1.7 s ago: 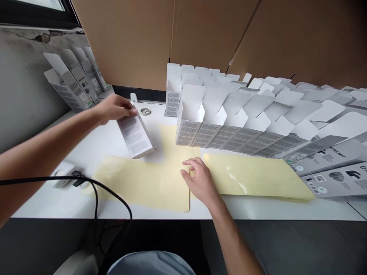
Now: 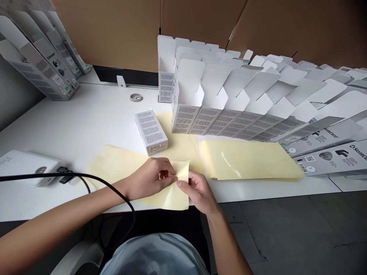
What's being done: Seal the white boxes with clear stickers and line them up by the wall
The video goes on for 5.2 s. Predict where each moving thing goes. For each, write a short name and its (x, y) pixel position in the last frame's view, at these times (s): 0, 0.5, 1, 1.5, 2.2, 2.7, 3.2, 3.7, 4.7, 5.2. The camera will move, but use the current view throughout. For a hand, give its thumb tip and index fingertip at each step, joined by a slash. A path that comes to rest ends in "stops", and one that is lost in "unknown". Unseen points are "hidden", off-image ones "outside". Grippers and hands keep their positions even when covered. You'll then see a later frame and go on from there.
clear round sticker: hidden (176, 169) (165, 158) (174, 161) (159, 143) (157, 143) (158, 144) (158, 143) (159, 142) hidden
left hand: (176, 177)/(176, 180) (176, 172)/(172, 179) (159, 167)/(169, 170) (154, 160)/(161, 152) (159, 148)/(163, 134) stops
right hand: (177, 180)/(174, 183) (178, 181)/(179, 185) (182, 172)/(178, 181) (177, 158)/(177, 165) (160, 141)/(161, 148) (158, 142)/(159, 148) (158, 143)/(160, 149) (157, 142)/(159, 149) (157, 142)/(159, 141) (157, 142)/(161, 134)

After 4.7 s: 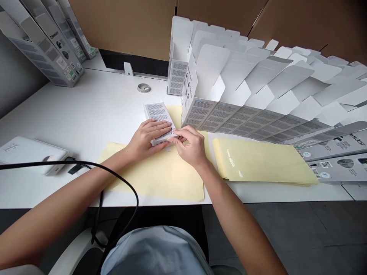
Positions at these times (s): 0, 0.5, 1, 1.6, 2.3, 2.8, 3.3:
white printed box: (160, 123) (160, 123) (159, 123) (160, 122) (159, 122) (159, 125) (166, 80)
left hand: (170, 144)/(174, 130) (169, 143)/(174, 129) (170, 143)/(173, 124) (170, 143)/(172, 121) (168, 142)/(172, 120) (157, 122)/(150, 122) (171, 100)/(165, 86)
right hand: (169, 137)/(170, 136) (168, 137)/(173, 129) (168, 131)/(170, 128) (168, 130)/(168, 128) (169, 134)/(167, 127) (174, 130)/(167, 137) (177, 131)/(173, 127)

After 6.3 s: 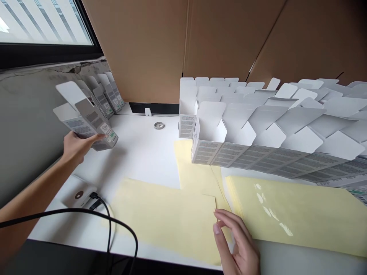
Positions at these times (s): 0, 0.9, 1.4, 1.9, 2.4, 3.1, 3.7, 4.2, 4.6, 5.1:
yellow sticker sheet: (161, 219) (161, 219) (158, 223) (155, 216) (154, 213) (153, 213) (153, 213) (151, 212) (150, 213) (157, 213)
clear round sticker: hidden hidden hidden hidden hidden hidden hidden hidden (190, 222) (183, 203)
right hand: (218, 226)/(214, 216) (196, 208)/(201, 198) (196, 207)/(197, 192) (200, 242)/(198, 241) (199, 235)/(199, 244) (195, 236)/(201, 246) (195, 237)/(201, 247) (192, 228)/(198, 240) (192, 232)/(202, 246) (207, 225)/(223, 250)

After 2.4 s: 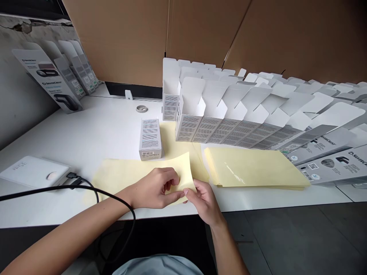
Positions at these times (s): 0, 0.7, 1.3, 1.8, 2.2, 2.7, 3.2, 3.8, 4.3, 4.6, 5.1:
clear round sticker: hidden hidden hidden hidden (176, 183) (170, 168) (175, 175) (164, 153) (150, 151) stops
left hand: (183, 195)/(174, 191) (175, 189)/(172, 192) (173, 189)/(173, 192) (173, 191)/(173, 191) (172, 189)/(172, 191) (166, 170)/(166, 175) (165, 176)/(167, 179) (153, 159)/(158, 140) (152, 154)/(156, 142) stops
right hand: (183, 188)/(183, 197) (180, 191)/(185, 199) (180, 192)/(185, 199) (178, 186)/(182, 195) (177, 189)/(185, 198) (189, 181)/(202, 197) (182, 168)/(178, 180) (168, 151)/(170, 159) (150, 150)/(152, 155) stops

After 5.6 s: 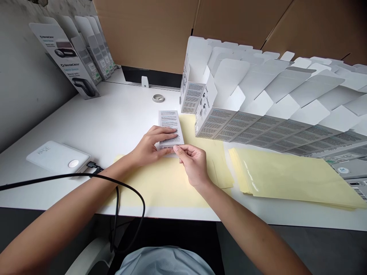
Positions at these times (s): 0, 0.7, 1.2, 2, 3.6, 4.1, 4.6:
white printed box: (170, 131) (170, 131) (170, 131) (170, 130) (169, 127) (193, 97) (194, 98)
right hand: (174, 147)/(174, 152) (175, 145)/(183, 146) (170, 144)/(173, 142) (172, 138)/(179, 128) (181, 139)/(173, 140) (184, 145)/(179, 135) (183, 147)/(177, 140)

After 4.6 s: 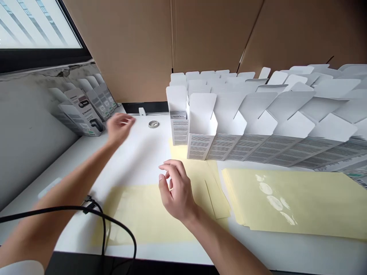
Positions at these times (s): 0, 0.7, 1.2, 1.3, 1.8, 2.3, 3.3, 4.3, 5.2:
white printed box: (85, 112) (92, 116) (145, 149) (150, 150) (146, 160) (149, 159) (150, 165) stops
yellow sticker sheet: (150, 215) (150, 215) (150, 215) (150, 215) (150, 215) (150, 215) (149, 215) (146, 207) (144, 207)
left hand: (136, 120)/(134, 119) (88, 113)/(82, 113) unknown
right hand: (164, 176)/(158, 170) (161, 177)/(155, 173) (143, 183)/(165, 155) (144, 184)/(164, 155) (158, 168)/(148, 173) (196, 187)/(194, 178) (197, 251)/(195, 253) (189, 235)/(189, 246) (188, 237)/(190, 247)

